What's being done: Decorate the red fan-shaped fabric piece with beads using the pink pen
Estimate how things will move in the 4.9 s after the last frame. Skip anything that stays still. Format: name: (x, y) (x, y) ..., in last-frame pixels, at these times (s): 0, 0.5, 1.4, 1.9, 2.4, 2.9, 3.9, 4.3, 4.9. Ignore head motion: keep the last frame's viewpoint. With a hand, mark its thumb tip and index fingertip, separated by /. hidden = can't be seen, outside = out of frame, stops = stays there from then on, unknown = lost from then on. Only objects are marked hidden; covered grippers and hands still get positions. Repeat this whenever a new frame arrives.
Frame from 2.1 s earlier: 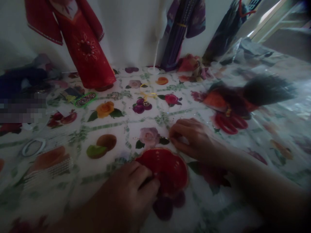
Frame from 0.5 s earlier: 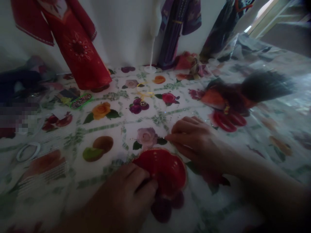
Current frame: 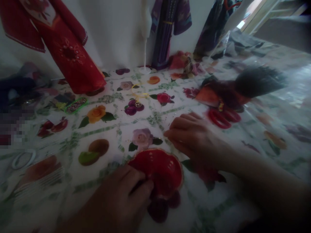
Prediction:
left hand: (145, 190)/(154, 183) (156, 204)/(155, 187) (141, 193)/(150, 186) (152, 142)/(157, 139) (155, 138)/(158, 139) (153, 139)/(158, 139) (156, 138)/(160, 138) stops
right hand: (171, 138)/(168, 141) (163, 139)/(163, 140) (165, 139)/(164, 140) (165, 137)/(164, 137) (166, 138)/(164, 137) stops

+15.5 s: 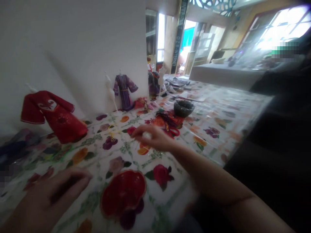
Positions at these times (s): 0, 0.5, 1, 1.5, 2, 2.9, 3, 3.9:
red fan-shaped fabric piece: (123, 193) (123, 193) (123, 193) (124, 193) (123, 193) (111, 198) stops
pink pen: hidden (148, 178) (148, 178) (144, 171) (137, 164) (129, 162) (128, 162) (110, 149)

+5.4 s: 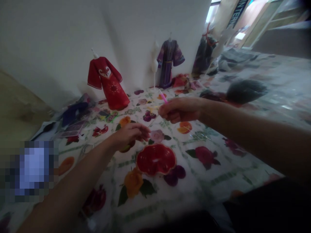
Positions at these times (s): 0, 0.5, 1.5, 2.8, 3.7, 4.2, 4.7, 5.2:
pink pen: (165, 100) (167, 100) (169, 118) (158, 135) (157, 141) (157, 140) (158, 141) (174, 118)
left hand: (142, 134)/(150, 133) (151, 123)/(151, 126) (147, 128)/(146, 131) (153, 122)/(148, 131) (149, 130)/(147, 132) (143, 126)/(144, 127) (144, 125)/(143, 126) (155, 128)/(154, 130)
right hand: (159, 115)/(167, 113) (162, 116)/(168, 114) (166, 127)/(169, 128) (163, 133)/(159, 133) (163, 135)/(159, 136) (164, 135)/(159, 136) (164, 135)/(160, 136) (173, 119)/(172, 121)

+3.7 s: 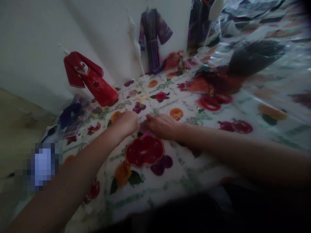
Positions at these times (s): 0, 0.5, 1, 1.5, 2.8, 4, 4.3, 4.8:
pink pen: (147, 133) (146, 132) (147, 132) (159, 107) (156, 116) stops
left hand: (138, 123)/(135, 125) (130, 120)/(132, 120) (132, 119)/(132, 119) (142, 120)/(142, 122) (152, 122)/(154, 121) (152, 121)/(156, 120) (153, 121)/(155, 121) (152, 122)/(153, 123)
right hand: (152, 126)/(149, 128) (152, 126)/(149, 128) (152, 126)/(149, 127) (157, 108)/(158, 111) (158, 121)/(160, 122) (159, 121)/(160, 122) (159, 120)/(160, 122) (159, 120)/(162, 122)

